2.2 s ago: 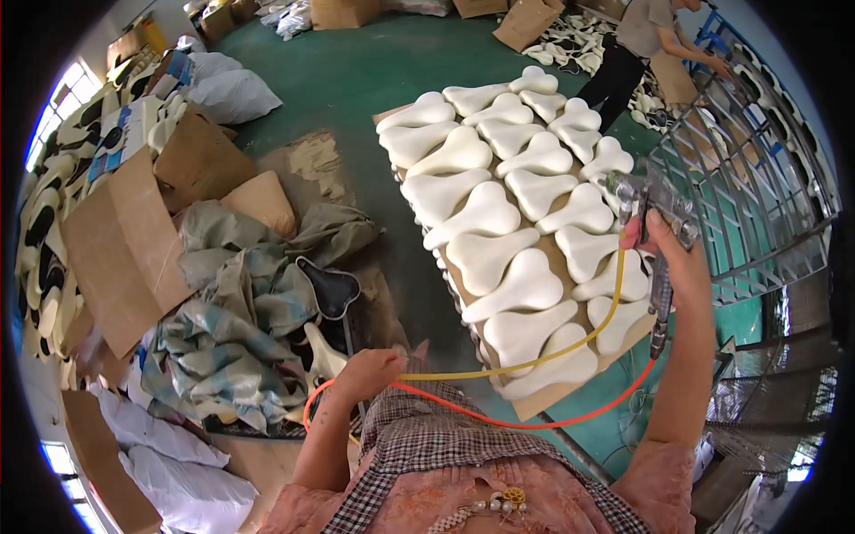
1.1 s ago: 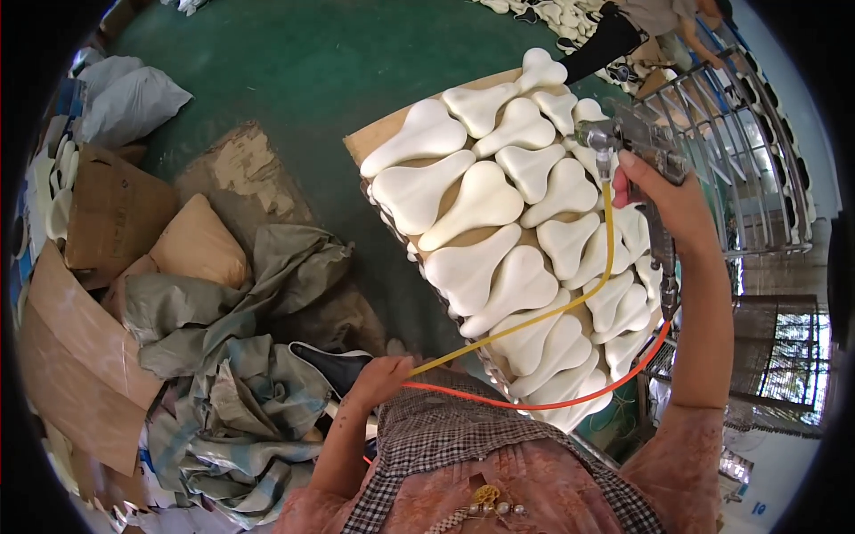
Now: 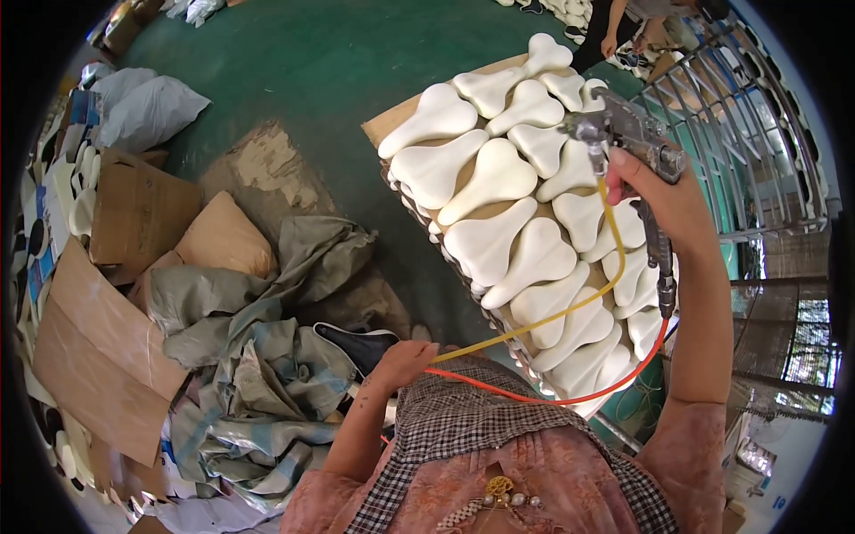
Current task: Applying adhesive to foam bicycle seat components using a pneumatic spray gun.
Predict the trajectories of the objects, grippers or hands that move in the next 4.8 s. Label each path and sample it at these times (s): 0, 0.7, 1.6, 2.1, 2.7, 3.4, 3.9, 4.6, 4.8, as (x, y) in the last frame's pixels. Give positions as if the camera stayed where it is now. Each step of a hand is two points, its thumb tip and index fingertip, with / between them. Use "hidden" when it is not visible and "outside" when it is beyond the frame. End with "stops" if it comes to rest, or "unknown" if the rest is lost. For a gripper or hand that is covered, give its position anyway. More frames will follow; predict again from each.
metal pneumatic spray gun: (633, 136) (713, 221) (686, 311) (708, 315) (719, 310) (668, 402) (695, 390) (692, 360) (728, 312)
yellow and orange hoses: (445, 366) (474, 395) (475, 439) (482, 435) (486, 432) (475, 455) (482, 464) (502, 449) (507, 448)
left hand: (434, 348)/(429, 357) (465, 380)/(456, 385) (464, 431)/(457, 434) (474, 427)/(464, 430) (477, 422)/(467, 423) (467, 447)/(457, 446) (475, 454)/(463, 453) (497, 441)/(486, 442) (500, 441)/(489, 442)
right hand: (612, 158)/(615, 161) (701, 228)/(694, 232) (669, 331)/(665, 322) (690, 332)/(685, 325) (705, 322)/(702, 317) (650, 424)/(651, 399) (675, 407)/(675, 393) (674, 381)/(673, 372) (715, 322)/(711, 314)

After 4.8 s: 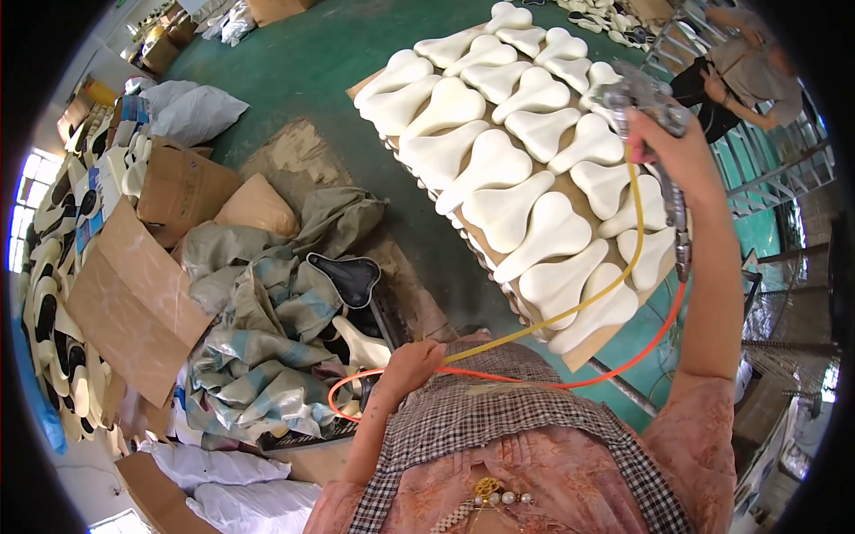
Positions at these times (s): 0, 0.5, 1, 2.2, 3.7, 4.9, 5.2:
metal pneumatic spray gun: (648, 104) (715, 173) (718, 178) (708, 295) (720, 381) (751, 370) (763, 370)
yellow and orange hoses: (454, 364) (484, 369) (482, 377) (478, 417) (492, 445) (489, 472) (486, 477)
left hand: (441, 349)/(436, 356) (476, 352)/(466, 358) (474, 360)/(464, 366) (469, 404)/(459, 406) (485, 435)/(475, 433) (483, 464)/(474, 461) (479, 469)/(471, 465)
right hand: (630, 116)/(632, 121) (701, 179)/(699, 184) (696, 186)/(695, 185) (683, 321)/(682, 320) (702, 395)/(699, 385) (733, 375)/(729, 375) (742, 377)/(738, 377)

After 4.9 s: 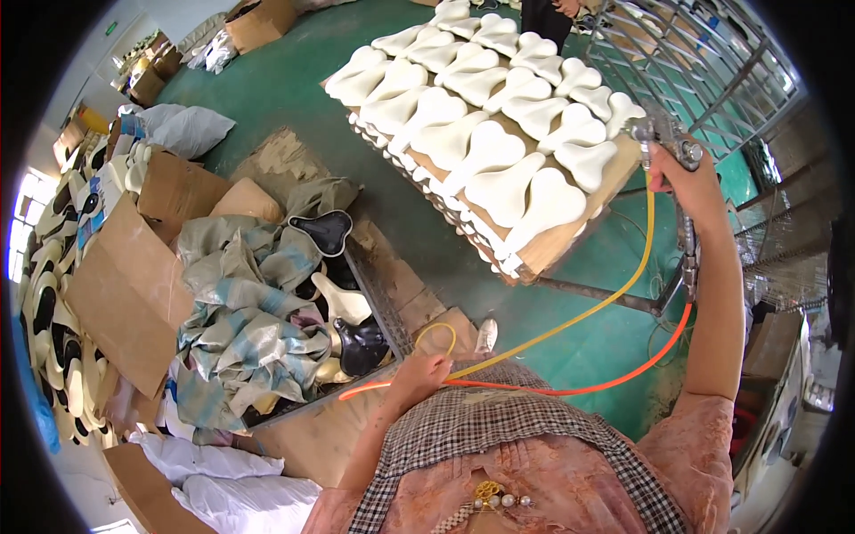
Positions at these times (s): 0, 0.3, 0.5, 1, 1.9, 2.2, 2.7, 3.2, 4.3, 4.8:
metal pneumatic spray gun: (668, 139) (688, 143) (681, 165) (641, 220) (722, 178) (726, 176) (693, 270) (741, 237) (727, 321) (723, 341)
yellow and orange hoses: (458, 378) (457, 386) (452, 388) (447, 400) (488, 390) (490, 389) (476, 403) (483, 402) (466, 419) (469, 416)
left hand: (449, 364)/(442, 369) (446, 371)/(440, 375) (444, 373)/(438, 377) (440, 385)/(434, 385) (482, 372)/(474, 375) (485, 374)/(477, 376) (471, 387)/(463, 388) (477, 387)/(469, 389) (463, 405)/(456, 405) (463, 400)/(456, 400)
right hand: (648, 146)/(653, 158) (667, 154)/(672, 168) (662, 166)/(667, 181) (622, 246)/(627, 242) (707, 177)/(707, 198) (709, 183)/(709, 199) (670, 286)/(669, 277) (725, 243)/(721, 257) (703, 336)/(699, 335) (702, 350)/(696, 353)

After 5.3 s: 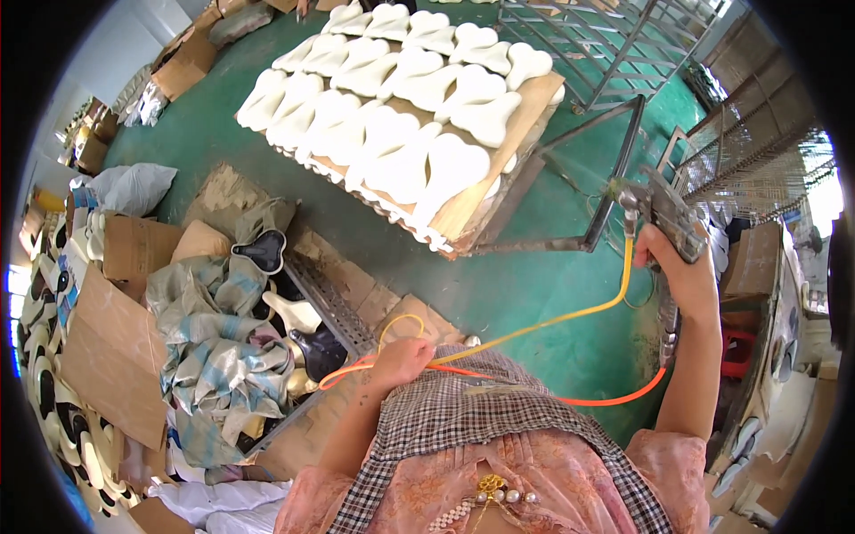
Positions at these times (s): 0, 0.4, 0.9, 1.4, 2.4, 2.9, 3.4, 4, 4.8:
metal pneumatic spray gun: (665, 216) (749, 299) (747, 208) (685, 123) (673, 98) (684, 115) (685, 127) (672, 74) (540, 6)
yellow and orange hoses: (442, 364) (539, 304) (598, 222) (590, 182) (650, 131) (659, 128) (650, 127) (676, 86) (545, 440)
board of white foam bicycle seats: (401, 104) (401, 104) (406, 109) (414, 110) (426, 51) outside outside hidden hidden
left hand: (433, 348)/(423, 354) (494, 245)/(494, 245) (464, 192)/(471, 193) (461, 197)/(465, 192) (483, 101)/(484, 95) outside outside (639, 50)/(627, 56) (529, 460)/(538, 451)
right hand: (645, 232)/(641, 213) (759, 323)/(741, 291) (755, 218)/(738, 213) (692, 121)/(683, 126) (672, 95)/(666, 98) (684, 111)/(679, 112) (689, 128)/(682, 128) (685, 78)/(660, 74) (557, 11)/(529, 16)

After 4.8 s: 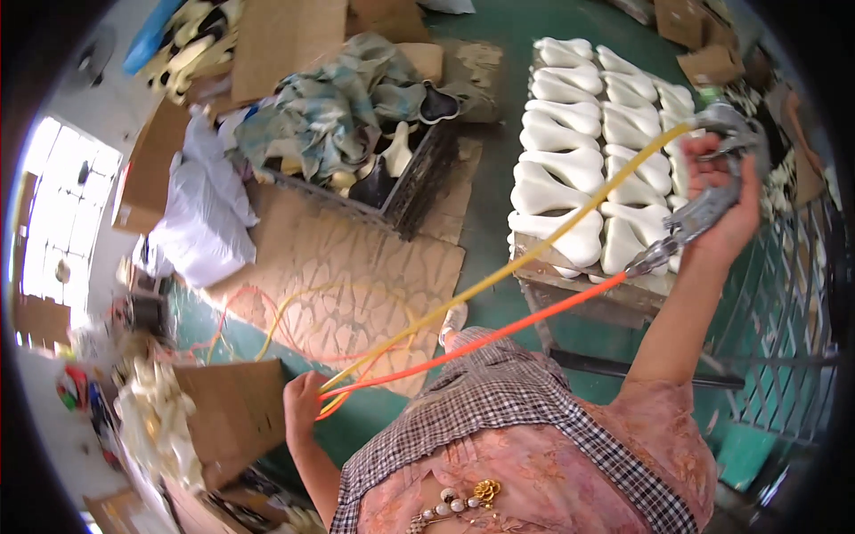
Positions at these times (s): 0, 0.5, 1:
metal pneumatic spray gun: (732, 140) (640, 151) (621, 35)
yellow and orange hoses: (341, 384) (397, 193) (471, 109)
left hand: (317, 370)/(328, 381) (396, 169)/(396, 173) (480, 98)/(475, 105)
right hand: (743, 160)/(716, 139) (631, 152)/(621, 160) (612, 32)/(613, 44)

